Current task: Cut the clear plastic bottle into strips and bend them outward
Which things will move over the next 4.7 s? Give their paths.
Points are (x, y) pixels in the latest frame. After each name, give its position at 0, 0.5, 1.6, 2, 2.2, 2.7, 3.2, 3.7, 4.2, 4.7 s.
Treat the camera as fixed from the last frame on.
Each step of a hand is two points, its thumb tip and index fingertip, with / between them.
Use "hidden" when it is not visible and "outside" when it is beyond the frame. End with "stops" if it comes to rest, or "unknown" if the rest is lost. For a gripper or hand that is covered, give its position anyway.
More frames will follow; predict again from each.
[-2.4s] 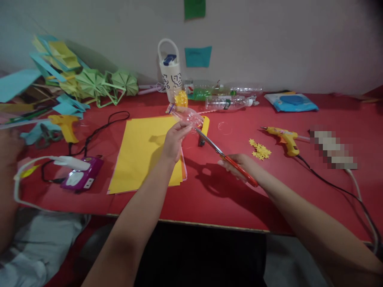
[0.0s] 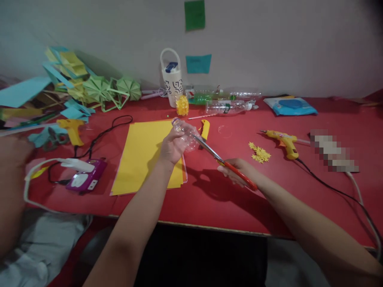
left hand: (184, 133)/(185, 123) (185, 128)/(177, 125) (190, 135)/(182, 122) (190, 135)/(180, 122) (190, 135)/(180, 122) (194, 138)/(185, 124) (200, 143)/(190, 126) (200, 143)/(190, 126) (203, 145)/(193, 129) (203, 144)/(193, 129)

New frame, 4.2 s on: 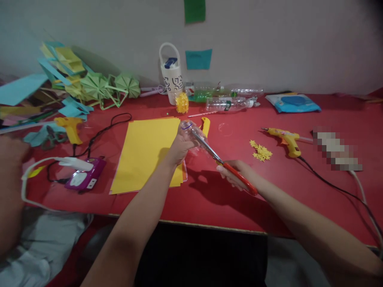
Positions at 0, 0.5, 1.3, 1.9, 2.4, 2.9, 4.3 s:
clear plastic bottle top with cut strips: (191, 136) (192, 137) (192, 137) (181, 133) (188, 137) (190, 140) (186, 120)
scissors with red and yellow handles: (223, 163) (222, 163) (221, 163) (221, 160) (235, 145) (237, 138) (236, 119)
left hand: (203, 143)/(193, 127) (203, 142)/(193, 127) (204, 143)/(193, 127) (187, 132)/(176, 122) (177, 122)/(187, 125) (181, 130)/(186, 127) (179, 125)/(181, 128)
right hand: (211, 168)/(225, 177) (209, 171)/(226, 177) (209, 171)/(225, 177) (209, 169)/(224, 175) (231, 152)/(240, 156) (237, 150)/(237, 147) (211, 151)/(206, 151)

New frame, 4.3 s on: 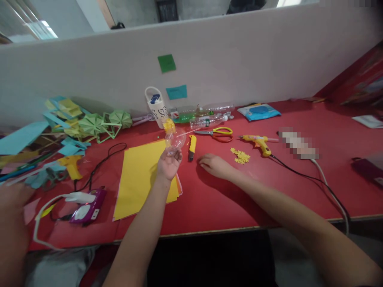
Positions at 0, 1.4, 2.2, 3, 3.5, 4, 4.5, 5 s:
clear plastic bottle top with cut strips: (175, 142) (199, 148) (202, 151) (203, 151) (204, 151) (202, 150) (195, 148) (202, 145)
left hand: (170, 147)/(171, 149) (204, 164)/(203, 159) (206, 166)/(206, 163) (206, 162)/(204, 165) (207, 162)/(205, 165) (201, 160)/(203, 162) (199, 160)/(202, 159) (202, 160)/(203, 160)
right hand: (201, 163)/(197, 164) (205, 160)/(203, 157) (205, 158)/(206, 157) (205, 160)/(204, 163) (205, 161)/(205, 165) (206, 159)/(205, 161) (204, 163)/(202, 165) (206, 160)/(202, 160)

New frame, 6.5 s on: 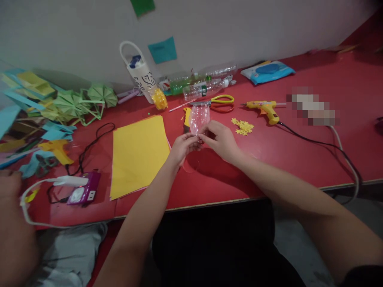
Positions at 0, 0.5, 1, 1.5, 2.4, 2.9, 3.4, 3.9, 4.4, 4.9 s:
right hand: (199, 135)/(201, 138) (199, 135)/(202, 141) (201, 132)/(199, 135) (201, 132)/(199, 133) (202, 134)/(198, 128) (202, 133)/(201, 133) (200, 134)/(200, 138) (198, 135)/(200, 140) (199, 135)/(201, 138) (203, 130)/(200, 133)

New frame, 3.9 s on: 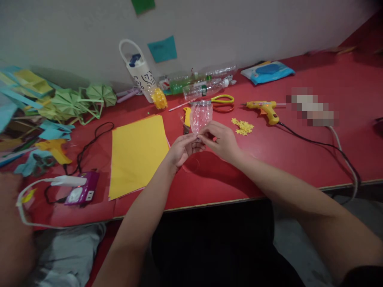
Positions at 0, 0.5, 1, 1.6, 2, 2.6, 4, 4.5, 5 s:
right hand: (198, 135)/(200, 140) (199, 135)/(202, 138) (203, 130)/(200, 132) (202, 131)/(201, 129) (202, 131)/(204, 129) (202, 132)/(205, 134) (199, 135)/(201, 139) (200, 134)/(201, 138) (205, 130)/(202, 132)

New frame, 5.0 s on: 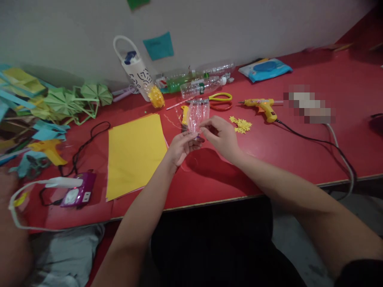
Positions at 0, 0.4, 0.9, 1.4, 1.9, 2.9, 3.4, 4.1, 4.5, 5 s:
left hand: (200, 133)/(197, 135) (200, 134)/(195, 135) (201, 135)/(199, 138) (199, 134)/(197, 137) (200, 135)/(195, 136) (197, 133)/(192, 124) (197, 132)/(196, 131) (200, 133)/(195, 134) (200, 134)/(197, 136) (201, 135)/(199, 137)
right hand: (203, 128)/(200, 131) (200, 130)/(202, 130) (199, 131)/(203, 135) (198, 132)/(200, 136) (198, 134)/(199, 136) (200, 136)/(198, 140) (201, 132)/(197, 133) (201, 131)/(197, 129) stops

